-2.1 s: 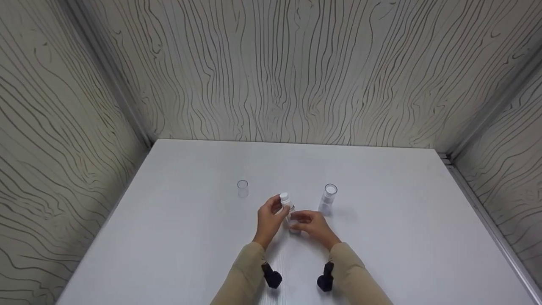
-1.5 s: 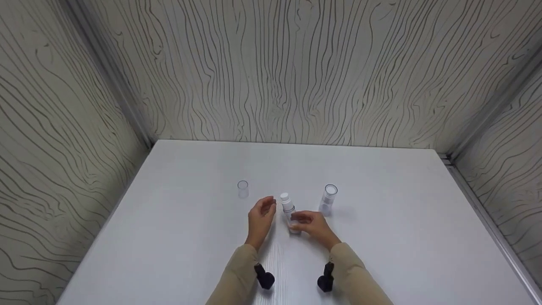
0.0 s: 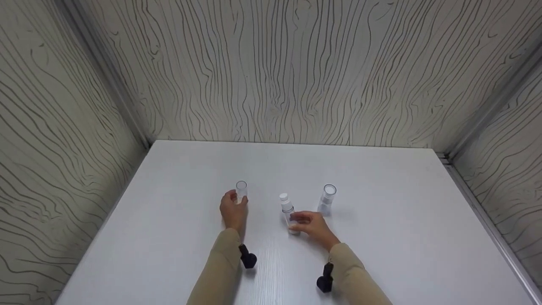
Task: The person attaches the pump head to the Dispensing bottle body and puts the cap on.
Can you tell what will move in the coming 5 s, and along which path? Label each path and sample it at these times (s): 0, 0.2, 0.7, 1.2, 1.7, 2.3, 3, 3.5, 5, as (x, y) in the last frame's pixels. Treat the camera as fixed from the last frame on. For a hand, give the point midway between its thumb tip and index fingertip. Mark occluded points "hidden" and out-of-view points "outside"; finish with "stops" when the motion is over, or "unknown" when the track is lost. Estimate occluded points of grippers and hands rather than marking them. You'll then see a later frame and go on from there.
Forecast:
clear plastic cap: (242, 189) (242, 189) (242, 188) (241, 188) (248, 189) (251, 189) (264, 192) (270, 192) (281, 203)
left hand: (248, 201) (247, 198) (248, 193) (249, 193) (254, 193) (256, 191) (268, 195) (273, 193) (285, 204)

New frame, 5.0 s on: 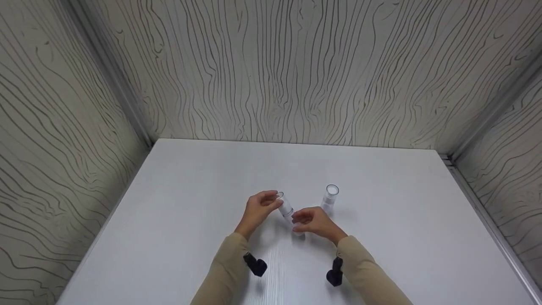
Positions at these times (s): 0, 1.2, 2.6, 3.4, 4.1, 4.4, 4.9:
clear dispensing bottle with white pump: (291, 217) (289, 216) (288, 218) (286, 216) (283, 209) (281, 204) (279, 201)
clear plastic cap: (284, 202) (282, 202) (281, 205) (280, 202) (278, 194) (279, 190) (278, 187)
left hand: (287, 204) (286, 205) (286, 209) (284, 215) (275, 232) stops
right hand: (299, 230) (297, 229) (295, 230) (292, 228) (289, 221) (287, 217) (286, 212)

